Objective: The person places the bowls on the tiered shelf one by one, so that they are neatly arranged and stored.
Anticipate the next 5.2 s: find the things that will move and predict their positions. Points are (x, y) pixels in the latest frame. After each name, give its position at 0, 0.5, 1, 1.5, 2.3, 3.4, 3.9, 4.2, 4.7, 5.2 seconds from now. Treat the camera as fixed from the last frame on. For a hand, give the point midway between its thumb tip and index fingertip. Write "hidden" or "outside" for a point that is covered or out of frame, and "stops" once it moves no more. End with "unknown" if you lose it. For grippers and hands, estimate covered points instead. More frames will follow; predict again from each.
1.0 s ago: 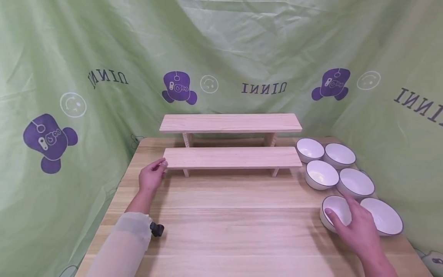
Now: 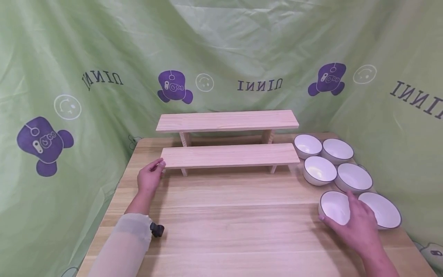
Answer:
small white bowl with dark rim: (336, 210) (335, 210) (335, 210) (335, 209) (329, 204) (318, 193) (305, 181) (295, 172) (282, 160) (270, 151)
right hand: (339, 205) (339, 208) (338, 209) (338, 208) (332, 204) (320, 193) (307, 181) (297, 173) (284, 161) (272, 152)

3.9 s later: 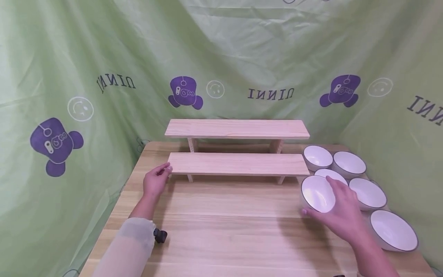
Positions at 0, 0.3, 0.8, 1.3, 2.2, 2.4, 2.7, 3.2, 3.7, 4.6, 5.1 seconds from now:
small white bowl with dark rim: (318, 195) (308, 185) (296, 172) (283, 162) (259, 148) (257, 147) (254, 144) (244, 140) (233, 136) (215, 127) (208, 125)
right hand: (318, 194) (308, 184) (295, 172) (283, 161) (259, 148) (256, 146) (253, 143) (242, 139) (231, 137) (213, 128) (206, 126)

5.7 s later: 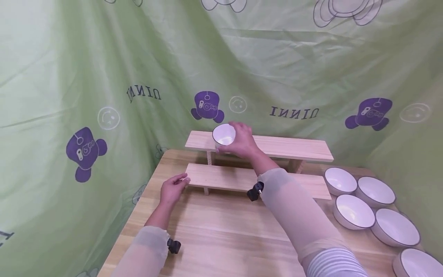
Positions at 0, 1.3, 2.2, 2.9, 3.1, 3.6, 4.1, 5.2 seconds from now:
right hand: (222, 136) (216, 132) (226, 133) (234, 136) (236, 137) (242, 139) (248, 141) (267, 148)

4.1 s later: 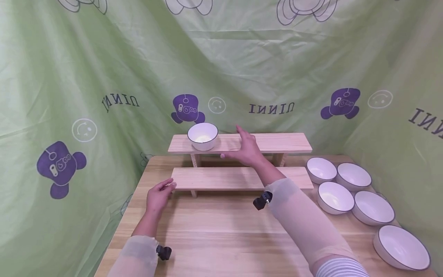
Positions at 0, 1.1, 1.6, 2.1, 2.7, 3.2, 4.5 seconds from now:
right hand: (229, 139) (248, 145) (255, 150) (262, 153) (270, 159) (277, 163) (292, 179)

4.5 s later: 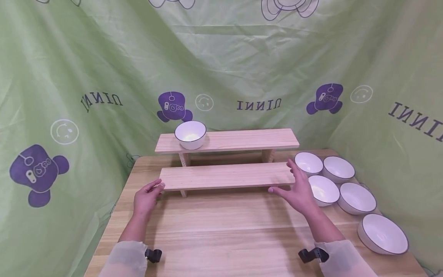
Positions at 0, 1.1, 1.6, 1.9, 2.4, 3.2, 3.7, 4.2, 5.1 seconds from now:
right hand: (281, 175) (299, 184) (309, 189) (314, 192) (325, 196) (346, 204) (362, 211) (375, 218) (386, 229)

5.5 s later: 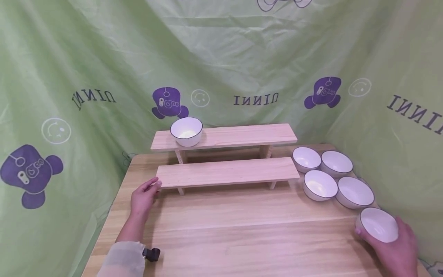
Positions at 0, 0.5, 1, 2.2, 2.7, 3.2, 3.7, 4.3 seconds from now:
large white bowl with dark rim: (380, 228) (379, 227) (375, 222) (353, 207) (337, 200) (326, 196) (317, 192) (304, 185)
right hand: (383, 225) (382, 226) (379, 222) (358, 204) (342, 198) (329, 195) (317, 191) (305, 183)

